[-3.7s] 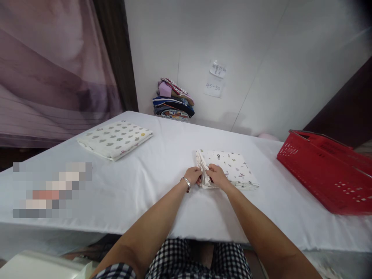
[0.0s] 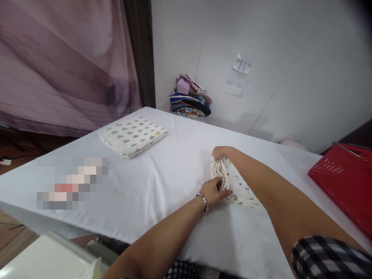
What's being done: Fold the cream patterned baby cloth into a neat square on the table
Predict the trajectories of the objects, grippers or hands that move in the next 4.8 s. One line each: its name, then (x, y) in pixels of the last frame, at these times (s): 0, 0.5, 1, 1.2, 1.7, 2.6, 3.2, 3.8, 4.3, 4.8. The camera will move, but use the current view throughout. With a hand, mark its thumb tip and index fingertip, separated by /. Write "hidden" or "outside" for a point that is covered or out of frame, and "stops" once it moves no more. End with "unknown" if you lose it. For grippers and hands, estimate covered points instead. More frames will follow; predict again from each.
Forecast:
cream patterned baby cloth: (237, 184) (233, 185) (232, 180) (234, 178) (245, 176) (246, 177) (243, 178) (245, 186) stops
left hand: (231, 193)/(224, 186) (231, 192)/(224, 187) (221, 186)/(219, 186) (219, 184)/(218, 181) (221, 184)/(220, 176) (222, 183)/(220, 183) (218, 182)/(213, 174) (214, 173)/(214, 176) (216, 168)/(215, 171) (216, 170)/(214, 172)

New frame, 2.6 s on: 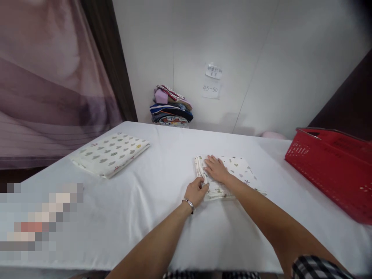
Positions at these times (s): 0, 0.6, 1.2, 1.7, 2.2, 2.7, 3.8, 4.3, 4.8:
cream patterned baby cloth: (228, 174) (227, 176) (230, 183) (231, 184) (230, 183) (228, 182) (224, 183) (226, 182) (229, 180)
left hand: (207, 185)/(205, 185) (203, 184)/(199, 178) (199, 176)/(199, 180) (200, 172)/(200, 174) (201, 173)/(200, 176) (199, 164)/(199, 165) unknown
right hand: (206, 167)/(205, 160) (258, 184)/(256, 178) (259, 189)/(256, 183) (255, 176)/(251, 176) (253, 175)/(250, 176) (252, 174)/(250, 171) (245, 165)/(244, 164) (236, 168)/(234, 159) (216, 195)/(207, 183)

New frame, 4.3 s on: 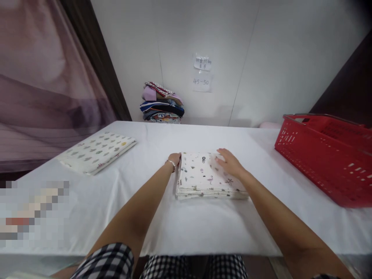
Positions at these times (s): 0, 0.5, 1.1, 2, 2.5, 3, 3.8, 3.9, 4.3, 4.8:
left hand: (180, 153)/(182, 160) (184, 157)/(183, 159) (183, 158)/(183, 159) (183, 158)/(183, 161) (185, 157)/(183, 156) (183, 154)/(183, 151) (194, 165)/(193, 157) (196, 170)/(194, 162) (192, 195)/(195, 183) (193, 196)/(195, 184)
right hand: (217, 160)/(216, 152) (190, 187)/(185, 176) (185, 191)/(185, 194) (183, 197)/(180, 192) (183, 198)/(177, 194) (183, 197)/(177, 195) (225, 172)/(222, 167) (237, 172)/(234, 169) (246, 183)/(247, 189) (242, 187)/(246, 192)

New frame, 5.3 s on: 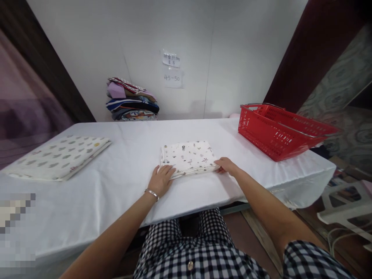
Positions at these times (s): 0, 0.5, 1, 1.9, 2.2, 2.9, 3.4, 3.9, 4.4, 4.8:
cream patterned baby cloth: (187, 158) (187, 159) (188, 159) (190, 155) (191, 154) (189, 170) (180, 161) (181, 161) stops
left hand: (169, 179)/(176, 170) (175, 179)/(175, 169) (173, 179)/(179, 171) (163, 170)/(176, 158) (155, 146)/(162, 129) (168, 151)/(166, 151) (156, 150)/(155, 151) (154, 151)/(154, 151) (163, 170)/(158, 167) (161, 172)/(161, 167)
right hand: (214, 162)/(217, 164) (215, 163)/(213, 157) (212, 175)/(205, 168) (221, 159)/(210, 152) (226, 136)/(220, 124) (202, 144)/(204, 144) (188, 135)/(191, 129) (204, 153)/(211, 148) (194, 145)/(195, 139) (197, 174)/(193, 173)

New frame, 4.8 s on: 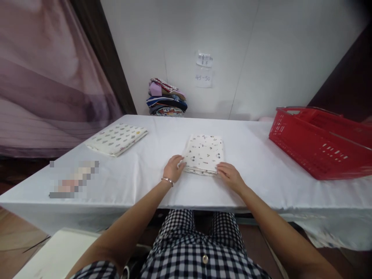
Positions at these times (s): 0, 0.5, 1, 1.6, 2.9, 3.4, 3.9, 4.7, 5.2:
left hand: (185, 163)/(185, 158) (193, 165)/(195, 166) (192, 168)/(195, 168) (193, 166)/(191, 168) (199, 167)/(199, 167) (200, 170)/(203, 169) (200, 166)/(200, 168) (210, 171)/(210, 171) (215, 170)/(216, 171)

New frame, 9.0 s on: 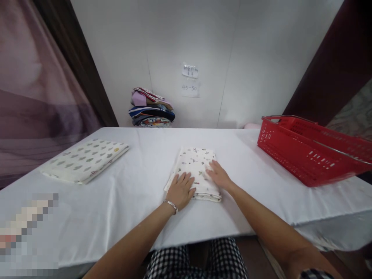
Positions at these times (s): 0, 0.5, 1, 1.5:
left hand: (194, 189)/(194, 179) (197, 190)/(196, 178) (182, 181)/(182, 174) (174, 180)/(174, 181)
right hand: (208, 171)/(208, 165) (207, 156)/(210, 148) (200, 176)/(199, 169) (181, 195)/(179, 181)

